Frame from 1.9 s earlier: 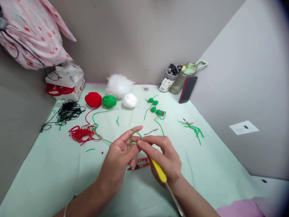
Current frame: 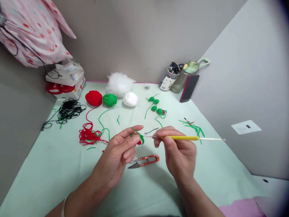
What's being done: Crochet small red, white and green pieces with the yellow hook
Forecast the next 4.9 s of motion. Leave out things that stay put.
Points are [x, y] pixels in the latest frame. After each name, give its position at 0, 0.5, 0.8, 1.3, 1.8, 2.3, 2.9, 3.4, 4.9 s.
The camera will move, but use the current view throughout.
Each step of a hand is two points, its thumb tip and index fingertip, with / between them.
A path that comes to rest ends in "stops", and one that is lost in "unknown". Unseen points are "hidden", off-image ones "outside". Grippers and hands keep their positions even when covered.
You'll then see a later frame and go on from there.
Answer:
yellow crochet hook: [182, 138] [177, 132] [163, 173] [174, 146] [173, 138] [182, 148] [175, 143] [171, 141] [181, 137]
right hand: [160, 138]/[153, 137] [163, 134]/[155, 137] [149, 149]/[139, 146] [151, 141]/[143, 139] [156, 136]/[150, 136] [158, 145]/[149, 142] [154, 141]/[146, 140] [157, 138]/[150, 137] [160, 137]/[154, 136]

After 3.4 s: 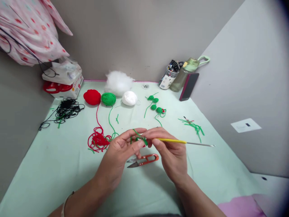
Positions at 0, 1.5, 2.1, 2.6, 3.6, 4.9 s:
yellow crochet hook: [172, 140] [182, 136] [176, 131] [172, 176] [178, 137] [170, 181]
small red, white and green crochet piece: [144, 142] [140, 138] [144, 144] [142, 141] [143, 143] [140, 138]
left hand: [146, 137]/[146, 129] [144, 136]/[144, 129] [144, 138]/[146, 130] [146, 139]/[144, 127] [144, 135]/[145, 128] [139, 140]/[140, 129]
right hand: [156, 137]/[149, 137] [160, 136]/[153, 135] [164, 133]/[155, 137] [152, 152]/[142, 147] [160, 137]/[153, 136] [149, 153]/[142, 149]

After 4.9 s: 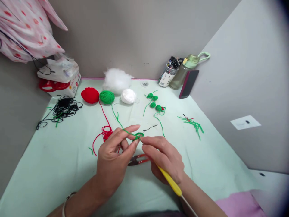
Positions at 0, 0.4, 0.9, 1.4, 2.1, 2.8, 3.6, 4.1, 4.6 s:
yellow crochet hook: [169, 179] [168, 184] [155, 173] [177, 136] [174, 137] [173, 147] [173, 133] [173, 128] [175, 154]
small red, white and green crochet piece: [139, 136] [139, 135] [142, 141] [138, 138] [142, 141] [145, 142] [144, 142] [142, 142] [136, 138]
left hand: [138, 138]/[138, 127] [139, 136]/[135, 121] [144, 136]/[143, 124] [140, 134]/[139, 122] [144, 138]/[144, 127] [145, 139]/[144, 126] [144, 138]/[145, 128] [141, 134]/[142, 126] [137, 138]/[142, 129]
right hand: [148, 152]/[140, 148] [147, 150]/[140, 147] [145, 150]/[136, 148] [159, 135]/[151, 136] [155, 136]/[147, 137] [152, 138]/[145, 137] [158, 133]/[150, 135] [161, 130]/[153, 134] [153, 144]/[144, 144]

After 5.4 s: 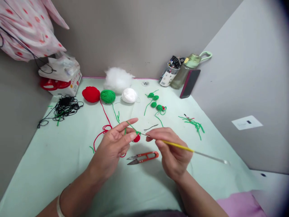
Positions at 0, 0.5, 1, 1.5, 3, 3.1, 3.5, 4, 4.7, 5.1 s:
yellow crochet hook: [178, 146] [172, 144] [171, 125] [162, 159] [181, 136] [178, 129] [182, 130] [139, 132] [94, 125] [90, 145]
small red, white and green crochet piece: [136, 137] [143, 142] [141, 144] [139, 142] [138, 142] [140, 141] [141, 143] [121, 136] [87, 131] [81, 155]
orange thread snips: [144, 157] [144, 157] [144, 157] [144, 157] [144, 157] [144, 157] [144, 157] [139, 162] [124, 130] [131, 141]
left hand: [141, 131]/[139, 120] [145, 136]/[143, 123] [146, 140]/[148, 127] [143, 133]/[142, 124] [142, 132]/[142, 126] [143, 133]/[140, 123] [144, 134]/[144, 126] [119, 120]/[119, 124] [79, 115]/[77, 114] [75, 135]/[71, 140]
right hand: [155, 140]/[148, 136] [150, 139]/[144, 137] [162, 127]/[157, 132] [148, 141]/[141, 137] [160, 133]/[153, 133] [161, 131]/[154, 133] [163, 130]/[157, 132] [138, 157]/[134, 143] [123, 136]/[125, 128] [130, 144]/[132, 134]

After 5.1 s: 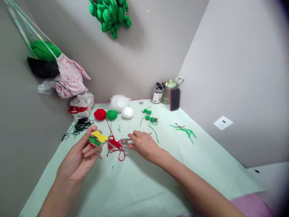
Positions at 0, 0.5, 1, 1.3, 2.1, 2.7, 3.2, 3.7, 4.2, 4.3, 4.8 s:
yellow crochet hook: [99, 137] [71, 162] [52, 170] [51, 178] [141, 148] [154, 149] [158, 136] [157, 155] [152, 161] [153, 155] [149, 145]
small red, white and green crochet piece: [94, 142] [78, 165] [65, 169] [66, 174] [126, 153] [140, 160] [136, 149] [134, 148] stops
orange thread snips: [127, 142] [135, 154] [109, 147] [110, 150] [136, 170] stops
left hand: [92, 132]/[92, 129] [77, 152]/[66, 153] [71, 157]/[53, 156] [75, 159]/[54, 161] [122, 140]/[122, 143] [142, 151]/[141, 148] [134, 147]/[136, 142] [133, 145]/[134, 142] [129, 144]/[130, 145] [129, 143]/[129, 145] [130, 145]/[129, 150]
right hand: [127, 146]/[128, 139] [144, 154]/[141, 156] [112, 151]/[114, 145] [113, 150]/[117, 150] [133, 163]/[130, 138] [142, 146]/[136, 145] [149, 135]/[144, 139] [144, 151]/[138, 153] [142, 155]/[132, 152] [143, 152]/[134, 150] [144, 144]/[140, 144]

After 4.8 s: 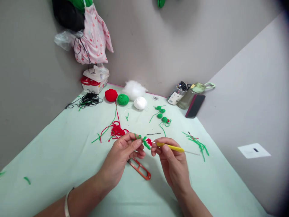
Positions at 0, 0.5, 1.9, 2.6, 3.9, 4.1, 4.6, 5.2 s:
yellow crochet hook: [171, 147] [171, 151] [173, 141] [174, 142] [171, 148] [169, 150] [161, 149] [162, 148]
small red, white and green crochet piece: [148, 143] [145, 144] [149, 153] [145, 146] [152, 147] [149, 150] [146, 156] [149, 161]
left hand: [146, 138]/[140, 144] [146, 142]/[140, 147] [149, 155]/[154, 139] [147, 151]/[151, 136] [141, 137]/[135, 147] [138, 137]/[137, 136] [141, 146]/[145, 152] [146, 149]/[145, 151]
right hand: [163, 144]/[157, 142] [159, 146]/[154, 143] [170, 137]/[164, 144] [170, 139]/[162, 142] [154, 145]/[155, 143] [152, 147]/[152, 146] [146, 150]/[147, 151] [149, 155]/[149, 154]

